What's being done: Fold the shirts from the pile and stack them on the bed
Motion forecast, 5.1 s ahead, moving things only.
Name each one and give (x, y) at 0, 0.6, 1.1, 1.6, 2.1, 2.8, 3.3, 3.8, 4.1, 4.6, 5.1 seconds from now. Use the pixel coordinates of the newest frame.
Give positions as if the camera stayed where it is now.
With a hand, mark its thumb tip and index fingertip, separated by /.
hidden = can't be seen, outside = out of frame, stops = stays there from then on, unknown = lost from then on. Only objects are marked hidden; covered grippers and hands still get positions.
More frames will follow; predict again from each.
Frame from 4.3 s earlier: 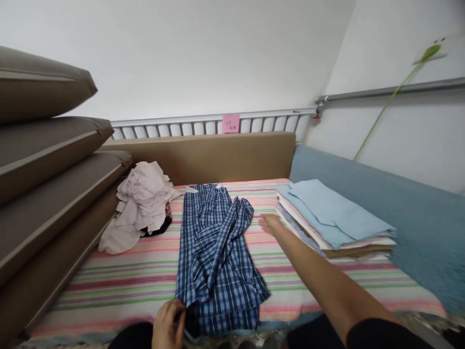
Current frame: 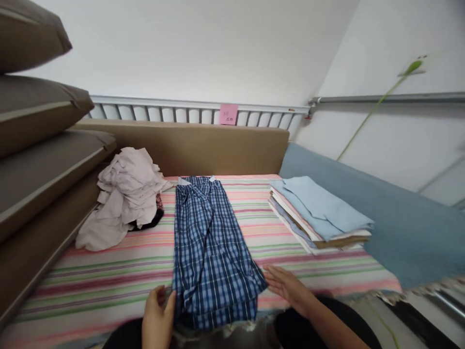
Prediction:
blue plaid shirt: (211, 247) (212, 241) (206, 223) (208, 226) (209, 234) (210, 234) (210, 235) (211, 234) (213, 235) (214, 240) (212, 243)
left hand: (175, 288)/(166, 286) (167, 254)/(158, 252) (187, 194)/(186, 198) (191, 187)/(189, 185) (182, 217)/(189, 216) (187, 201)/(182, 194) (204, 216)/(203, 206) (213, 206)/(215, 208) (213, 213)/(214, 211) (218, 228)/(215, 218) (218, 235)/(218, 221)
right hand: (267, 264)/(264, 266) (256, 230)/(256, 236) (226, 190)/(225, 193) (211, 183)/(213, 182) (231, 209)/(223, 211) (220, 196)/(217, 188) (211, 212)/(208, 205) (228, 196)/(228, 196) (227, 198)/(225, 194) (202, 200)/(205, 199) (200, 197)/(203, 194)

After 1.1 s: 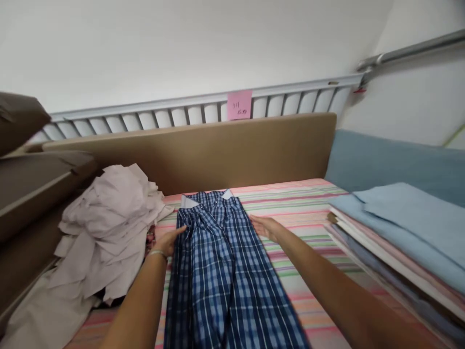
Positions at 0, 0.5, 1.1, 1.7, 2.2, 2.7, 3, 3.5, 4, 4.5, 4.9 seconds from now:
blue plaid shirt: (222, 276) (226, 277) (229, 309) (229, 319) (230, 315) (233, 308) (236, 308) (239, 332) (236, 345) outside outside
left hand: (190, 227)/(189, 232) (197, 211)/(194, 209) (181, 273)/(191, 269) (186, 245)/(179, 230) (217, 271)/(214, 249) (230, 255)/(235, 254) (231, 270)/(234, 260) (245, 321)/(237, 282) (246, 334)/(242, 289) (188, 274)/(199, 264) outside
right hand: (249, 216)/(248, 220) (225, 202)/(227, 200) (263, 254)/(249, 257) (240, 235)/(235, 218) (227, 264)/(222, 247) (254, 226)/(253, 225) (252, 227)/(248, 221) (213, 237)/(217, 231) (208, 236)/(213, 228) (203, 246)/(208, 237) outside

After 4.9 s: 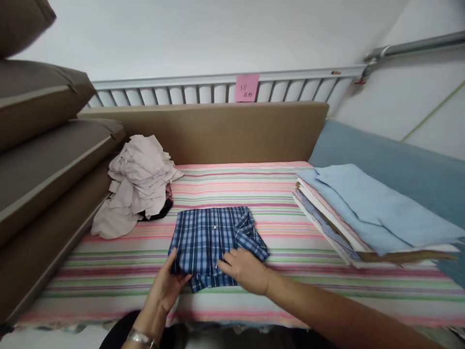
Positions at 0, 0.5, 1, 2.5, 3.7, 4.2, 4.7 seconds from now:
blue plaid shirt: (214, 242) (216, 247) (220, 249) (222, 250) (223, 250) (220, 254) (223, 231)
left hand: (179, 251)/(183, 250) (186, 266)/(180, 267) (184, 282)/(175, 278) (181, 283)/(170, 291) (201, 234)/(200, 222) (198, 223)/(199, 218) (195, 205)/(196, 203)
right hand: (228, 268)/(220, 265) (267, 271)/(262, 274) (266, 258)/(266, 261) (271, 272)/(282, 276) (252, 233)/(250, 224) unknown

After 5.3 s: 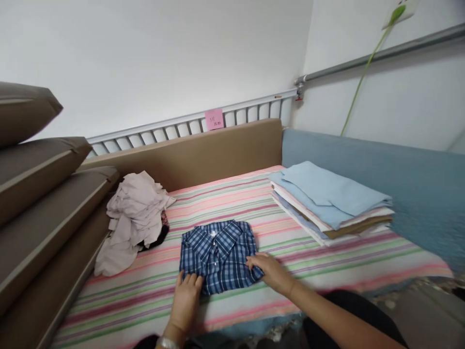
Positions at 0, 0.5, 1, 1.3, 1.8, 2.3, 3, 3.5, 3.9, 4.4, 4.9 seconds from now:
blue plaid shirt: (219, 257) (223, 269) (223, 274) (221, 273) (222, 273) (224, 272) (223, 269) (231, 262) (236, 260) stops
left hand: (194, 285)/(203, 281) (209, 293)/(209, 277) (178, 255)/(180, 256) (184, 243)/(186, 248) (188, 244)/(188, 248) (200, 242)/(199, 237) (213, 245)/(216, 241) (239, 230)/(236, 223) (227, 230)/(219, 224) (227, 231)/(227, 225) (252, 242)/(244, 235)
right hand: (264, 273)/(247, 271) (259, 263)/(248, 256) (252, 243)/(250, 239) (253, 239)/(251, 241) (255, 234)/(254, 231) (253, 235)/(253, 238) (254, 242)/(254, 233) (254, 246)/(251, 231) (253, 246)/(250, 238) (251, 254)/(245, 238) (257, 255)/(252, 250)

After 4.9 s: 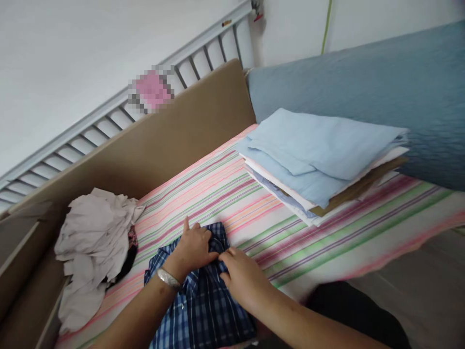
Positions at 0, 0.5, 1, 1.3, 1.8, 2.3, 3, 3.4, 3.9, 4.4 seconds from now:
blue plaid shirt: (198, 293) (195, 299) (197, 296) (195, 299) (196, 299) (191, 299) (188, 298) (191, 298) (196, 296) (194, 292)
left hand: (218, 253)/(210, 243) (201, 250)/(204, 248) (218, 241)/(218, 242) (214, 243)/(216, 232) (200, 314)/(195, 287) (171, 333)/(164, 310) (174, 331)/(169, 309) (154, 317)/(158, 300) (160, 297)/(162, 283) (160, 297)/(159, 282)
right hand: (224, 273)/(219, 264) (219, 259)/(214, 242) (219, 247)/(219, 232) (218, 244)/(211, 243) (218, 255)/(213, 251) (211, 305)/(208, 275) (206, 291)/(206, 264) (211, 278)/(214, 253) stops

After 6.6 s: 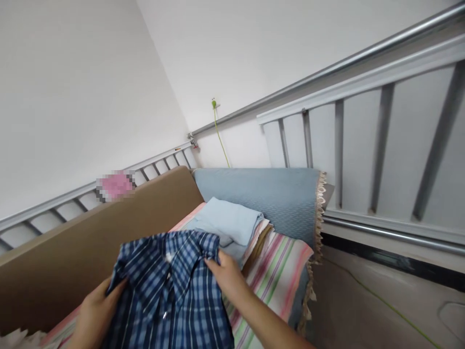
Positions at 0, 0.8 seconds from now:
blue plaid shirt: (171, 296) (229, 235)
left hand: (125, 278)/(127, 275) (208, 209)/(209, 208)
right hand: (205, 259)/(201, 249) (251, 221)/(252, 215)

